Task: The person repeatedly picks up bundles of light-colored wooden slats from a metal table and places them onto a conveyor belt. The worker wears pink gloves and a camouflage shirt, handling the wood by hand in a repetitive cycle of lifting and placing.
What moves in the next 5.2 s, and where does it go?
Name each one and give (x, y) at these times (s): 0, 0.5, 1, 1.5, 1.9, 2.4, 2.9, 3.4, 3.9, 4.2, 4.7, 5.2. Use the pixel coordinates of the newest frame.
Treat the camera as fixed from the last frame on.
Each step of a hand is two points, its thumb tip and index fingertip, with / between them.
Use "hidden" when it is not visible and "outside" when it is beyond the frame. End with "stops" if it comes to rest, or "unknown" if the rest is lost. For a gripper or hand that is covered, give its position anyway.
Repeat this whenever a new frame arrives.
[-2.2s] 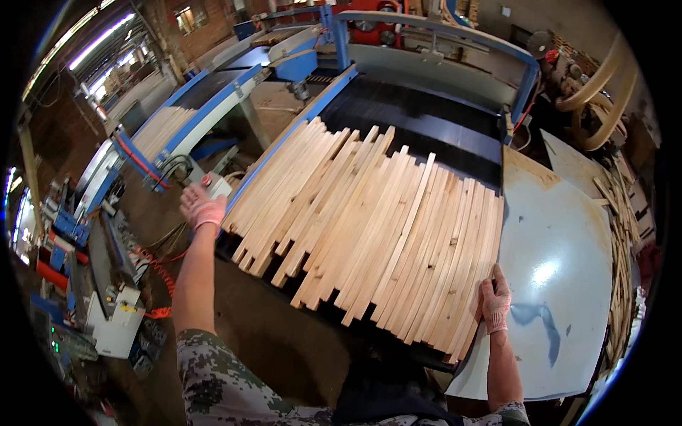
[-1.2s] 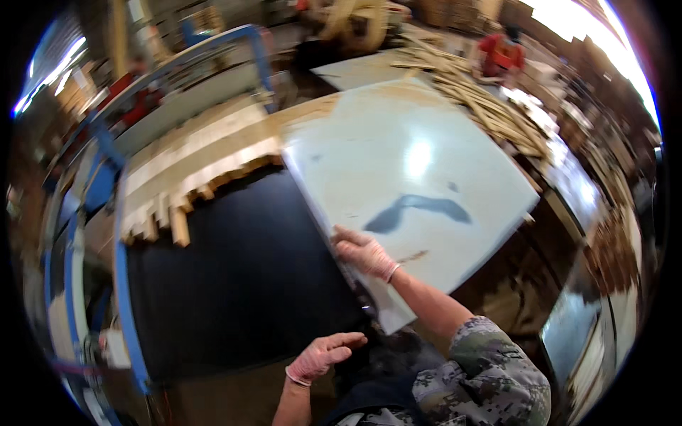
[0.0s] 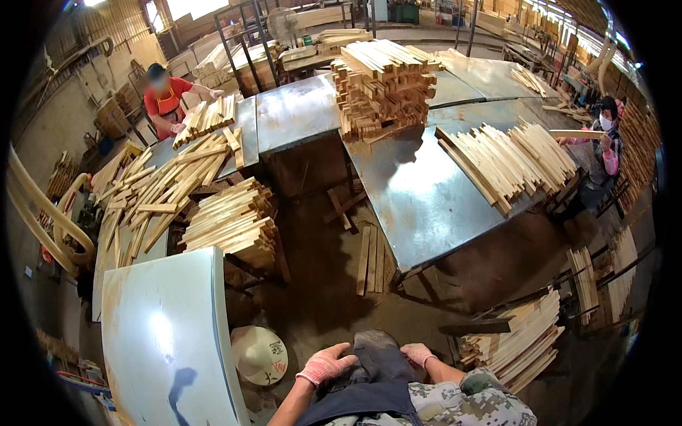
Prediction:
bundle of light wooden slats: (488, 165) (488, 165) (488, 165) (488, 165) (488, 165) (496, 168) (485, 166) (462, 194) (436, 224) (434, 227) (428, 241) (427, 250)
left hand: (356, 357)/(346, 345) (328, 303)/(326, 296) (325, 269)/(322, 265) (421, 247)/(414, 252) (466, 195)/(462, 200) (469, 188)/(465, 193) (474, 188)/(460, 184) (435, 219)/(420, 210) (394, 245)/(379, 233) (399, 230)/(384, 228) (380, 240)/(379, 244) (383, 257)/(377, 259)
right hand: (401, 351)/(401, 356) (397, 327)/(397, 329) (414, 309)/(415, 316) (519, 215)/(532, 215) (537, 187)/(547, 190) (536, 190)/(542, 194) (523, 169)/(526, 174) (505, 206)/(506, 214) (483, 243)/(487, 239) (481, 241)/(482, 238) (467, 252)/(463, 253) (460, 259)/(456, 263)

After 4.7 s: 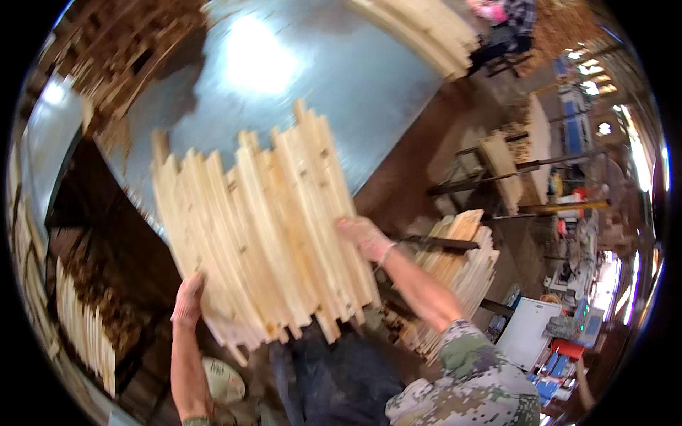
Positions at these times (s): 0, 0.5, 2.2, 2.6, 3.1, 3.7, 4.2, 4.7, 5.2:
bundle of light wooden slats: (264, 234) (268, 252) outside outside outside outside outside hidden hidden
left hand: (198, 272)/(204, 268) (215, 305)/(215, 296) outside outside outside outside outside outside outside
right hand: (337, 226)/(331, 223) (329, 244)/(326, 239) outside outside outside outside outside outside (360, 361)/(366, 356)

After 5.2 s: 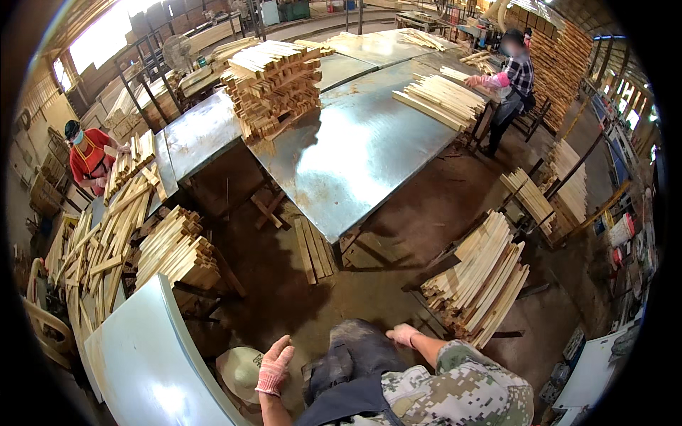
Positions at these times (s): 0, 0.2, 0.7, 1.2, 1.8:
left hand: (291, 348)/(288, 338) (283, 328)/(281, 320) (249, 264)/(250, 263) (233, 252)/(236, 258) (212, 188)/(215, 195)
right hand: (387, 336)/(394, 338) (388, 349)/(394, 351) (336, 269)/(336, 272) (303, 245)/(306, 253) (252, 182)/(254, 182)

